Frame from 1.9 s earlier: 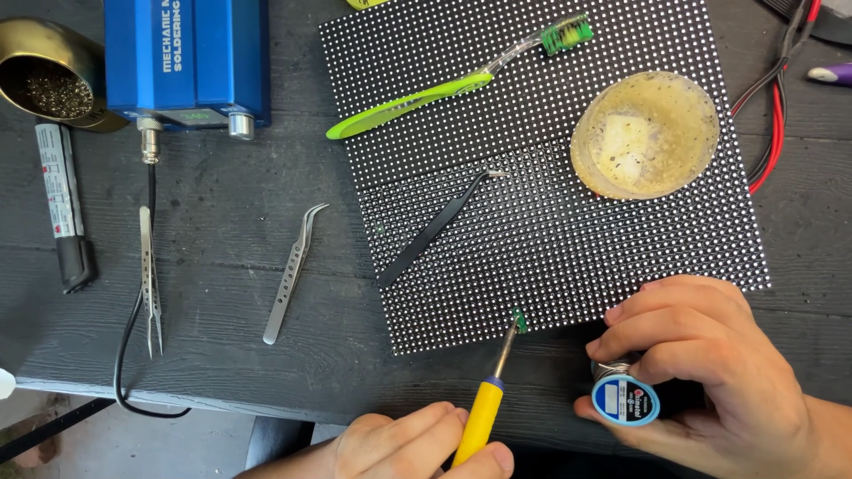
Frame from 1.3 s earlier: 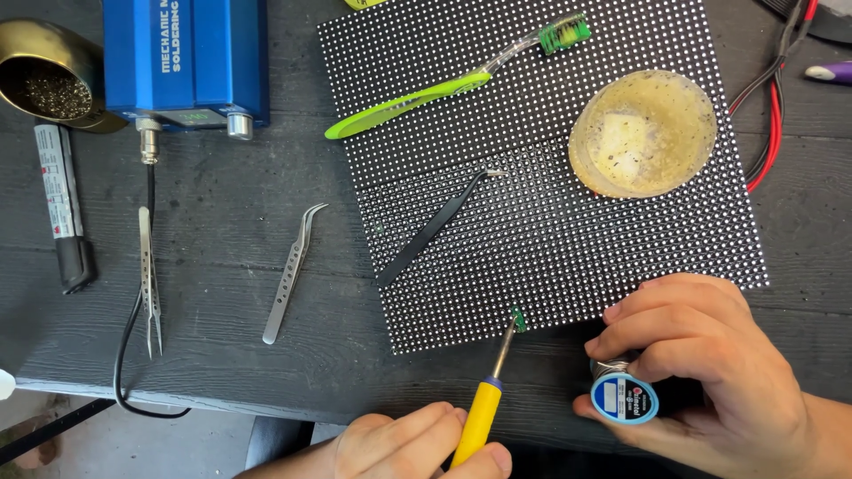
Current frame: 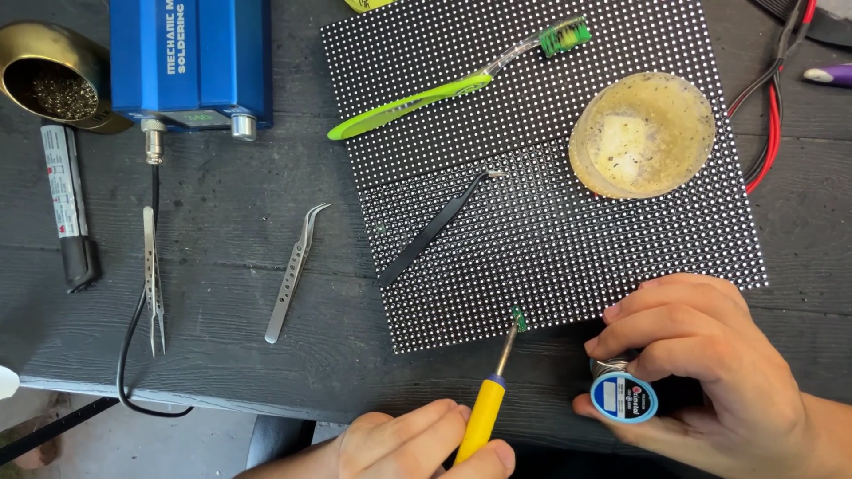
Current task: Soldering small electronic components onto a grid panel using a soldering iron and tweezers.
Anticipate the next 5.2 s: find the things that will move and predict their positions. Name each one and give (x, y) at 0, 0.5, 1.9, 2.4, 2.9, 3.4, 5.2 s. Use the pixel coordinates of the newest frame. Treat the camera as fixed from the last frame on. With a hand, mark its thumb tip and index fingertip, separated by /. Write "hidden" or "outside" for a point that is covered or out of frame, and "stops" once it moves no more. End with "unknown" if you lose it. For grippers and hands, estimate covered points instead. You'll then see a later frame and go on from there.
blue and yellow soldering iron: (475, 431) (474, 432) (461, 446) outside outside outside hidden
blue spool of solder wire: (622, 392) (623, 393) (619, 392) (656, 399) outside (837, 188) (824, 223)
left hand: (478, 425)/(498, 448) (480, 436)/(503, 446) (468, 474)/(484, 468) outside unknown
right hand: (578, 406)/(638, 378) (578, 407)/(639, 378) (577, 418)/(640, 391) outside outside (841, 275)/outside outside

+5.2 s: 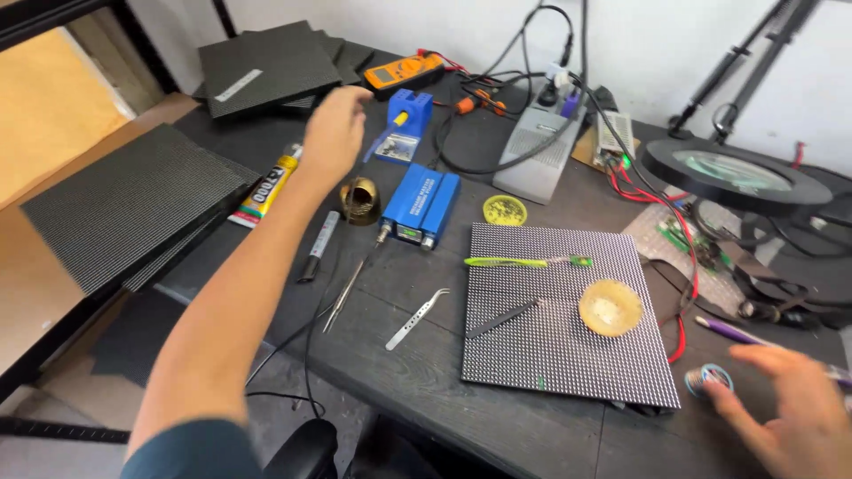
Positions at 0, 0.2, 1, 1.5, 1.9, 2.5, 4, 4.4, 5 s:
black tweezers: (502, 319) (502, 319) (502, 319) (502, 319) (502, 319) (502, 319) (500, 317) (479, 333) (485, 356)
small strip of electronic components: (542, 294) (542, 294) (542, 294) (542, 294) (542, 294) (542, 294) hidden (539, 326) (538, 340)
left hand: (357, 116)/(369, 97) (420, 299)/(442, 303) outside (450, 474)/(453, 477) outside (456, 452)/(436, 460) (518, 300)/(527, 297) (504, 316)/(492, 302) (511, 320)/(512, 313)

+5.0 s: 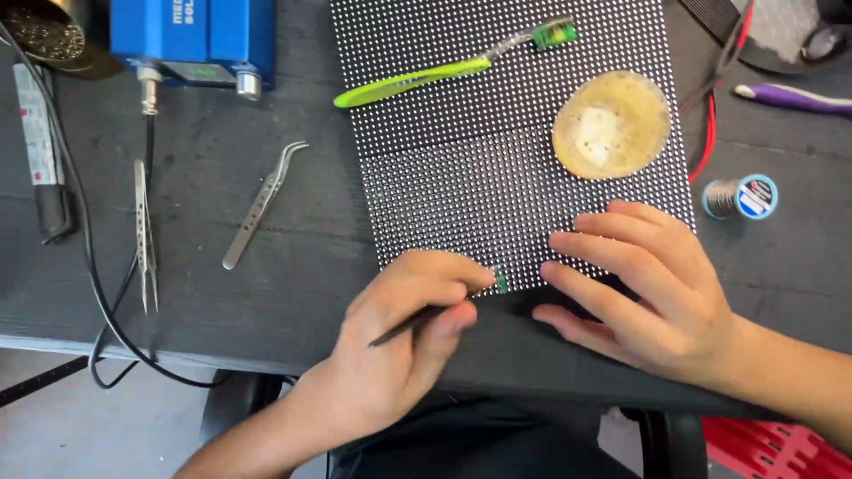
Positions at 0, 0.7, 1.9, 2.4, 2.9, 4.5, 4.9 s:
black tweezers: (429, 311) (448, 339) hidden hidden hidden (450, 273) (465, 262)
small strip of electronic components: (511, 259) (511, 284) (546, 311) (569, 334) (594, 357) hidden hidden
left hand: (460, 314)/(460, 296) (480, 306)/(477, 289) (531, 366)/(528, 358) (571, 420)/(580, 427) outside (413, 338)/(403, 339) (460, 333)/(446, 330)
right hand: (535, 304)/(547, 269) (535, 283)/(538, 254) (545, 321)/(545, 259) (646, 400)/(619, 356) (671, 445)/(667, 412) (590, 321)/(569, 315) (631, 412)/(593, 372)

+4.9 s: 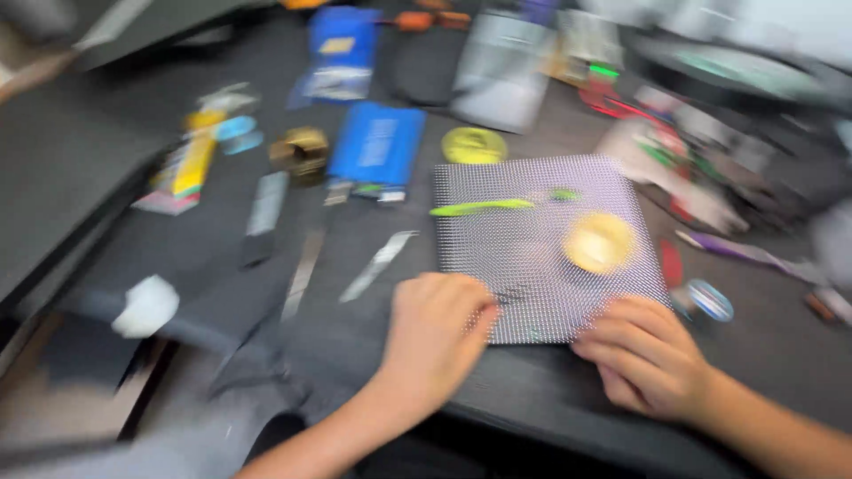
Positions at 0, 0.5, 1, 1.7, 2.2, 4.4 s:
black tweezers: (498, 298) (492, 301) (474, 292) (458, 288) (490, 284) (477, 283)
left hand: (497, 312)/(490, 307) (528, 314)/(511, 296) (505, 316)/(486, 289) (486, 313)/(471, 281) (525, 300)/(510, 275) (265, 268)/(277, 273)
right hand: (601, 368)/(578, 350) (676, 309)/(681, 281) outside/(826, 220) outside outside unknown

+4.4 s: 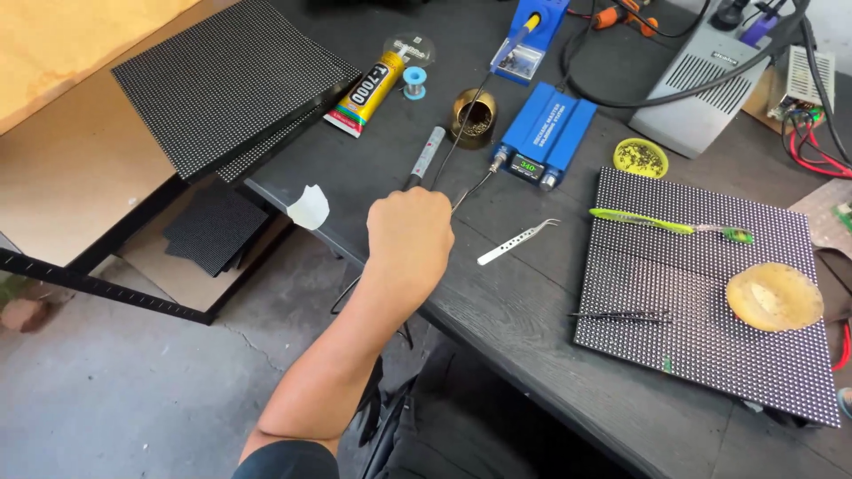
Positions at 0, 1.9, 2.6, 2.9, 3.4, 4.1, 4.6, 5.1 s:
left hand: (420, 228)/(429, 238) (456, 315)/(488, 299) (458, 284)/(467, 292) (460, 278)/(465, 287) (457, 261)/(459, 275) (512, 219)/(510, 225) (544, 204)/(543, 206) (765, 383)/(733, 387)

